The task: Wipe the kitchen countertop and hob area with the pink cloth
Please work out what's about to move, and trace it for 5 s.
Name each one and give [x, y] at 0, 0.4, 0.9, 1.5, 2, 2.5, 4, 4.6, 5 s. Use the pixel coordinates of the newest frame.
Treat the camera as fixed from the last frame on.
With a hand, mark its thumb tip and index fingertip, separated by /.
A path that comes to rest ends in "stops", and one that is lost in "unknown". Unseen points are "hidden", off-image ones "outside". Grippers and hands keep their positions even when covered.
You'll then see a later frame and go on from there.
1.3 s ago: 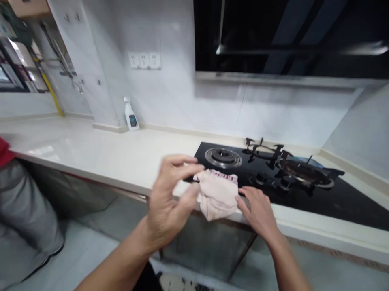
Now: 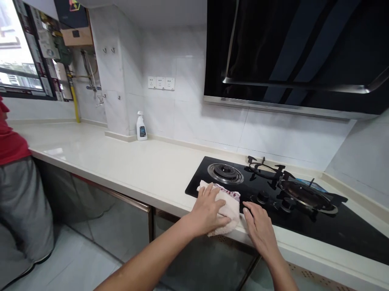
pink cloth: [223, 208] [223, 204] [196, 183] [142, 178] [186, 194] [186, 195] [202, 207] [209, 210] [209, 210]
left hand: [230, 221]/[225, 205] [236, 212]/[231, 201] [205, 179]/[203, 177] [154, 176]/[149, 171] [201, 199]/[196, 187] [192, 201]/[192, 189] [209, 216]/[205, 203] [218, 223]/[212, 208] [214, 226]/[209, 209]
right hand: [245, 212]/[241, 205] [252, 203]/[244, 201] [242, 213]/[239, 209] [239, 214]/[237, 208] stops

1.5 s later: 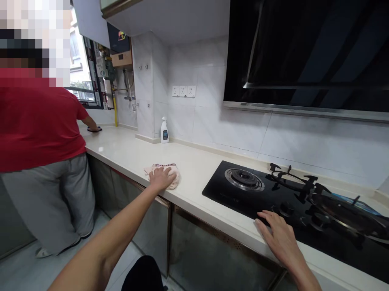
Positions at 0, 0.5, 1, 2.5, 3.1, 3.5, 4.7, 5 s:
pink cloth: [164, 175] [203, 194] [203, 195] [219, 208] [226, 212] [226, 212] [221, 213] [217, 209]
left hand: [175, 174]/[171, 169] [218, 201]/[213, 189] [209, 201]/[209, 190] [225, 218]/[221, 204] [234, 227]/[228, 210] [230, 228]/[225, 211] [210, 194]/[213, 192] [201, 185]/[201, 182]
right hand: [258, 222]/[256, 216] [259, 223]/[258, 217] [260, 224]/[260, 218] [259, 223]/[259, 216] [259, 224]/[259, 217] [259, 224]/[258, 217] [228, 215]/[227, 204] [215, 218]/[218, 203]

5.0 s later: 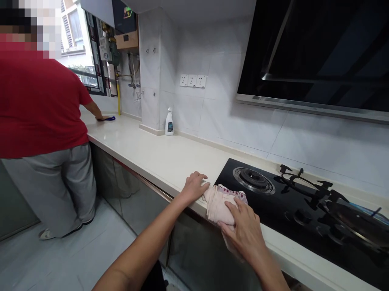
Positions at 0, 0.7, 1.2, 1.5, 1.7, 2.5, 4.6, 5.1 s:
pink cloth: [224, 209] [226, 191] [255, 207] [272, 216] [265, 209] [235, 212] [234, 205] [234, 205]
right hand: [224, 220]/[227, 204] [222, 184]/[225, 181] [255, 206]/[257, 202] [272, 215]/[275, 211] [260, 212]/[266, 207] [235, 228]/[242, 213] unknown

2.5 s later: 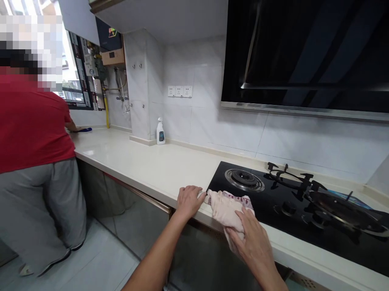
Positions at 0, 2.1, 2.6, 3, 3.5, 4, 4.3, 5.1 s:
pink cloth: [230, 213] [229, 206] [229, 206] [229, 206] [229, 203] [231, 208] [260, 224] [159, 181]

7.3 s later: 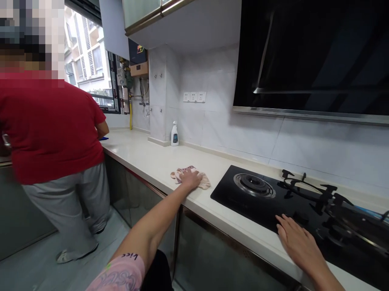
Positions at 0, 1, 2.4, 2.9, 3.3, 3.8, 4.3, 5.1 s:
pink cloth: [191, 178] [228, 202] [225, 200] [270, 211] [246, 207] [284, 227] [369, 275] [319, 250]
left hand: [203, 176]/[199, 175] [242, 216]/[239, 201] [193, 204]/[196, 198] [193, 203]/[196, 197] [193, 201]/[195, 196] stops
right hand: [279, 228]/[277, 218] [279, 229]/[278, 219] [217, 201]/[218, 194] [265, 204]/[265, 201] [237, 211]/[242, 200] [282, 235]/[284, 222] [371, 277]/[373, 265] [297, 246]/[307, 243]

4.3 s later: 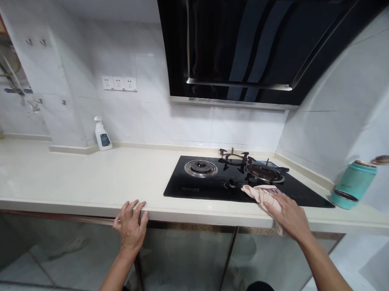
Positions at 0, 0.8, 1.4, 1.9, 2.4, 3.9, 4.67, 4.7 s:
pink cloth: [267, 202] [246, 202] [179, 202] [211, 207] [279, 213] [176, 208] [205, 182] [207, 180]
right hand: [268, 203]/[268, 196] [235, 206]/[240, 200] [172, 225]/[173, 204] [221, 228]/[214, 210] [291, 230]/[287, 209] [186, 225]/[179, 204] [219, 150]/[213, 151] [221, 148]/[216, 148]

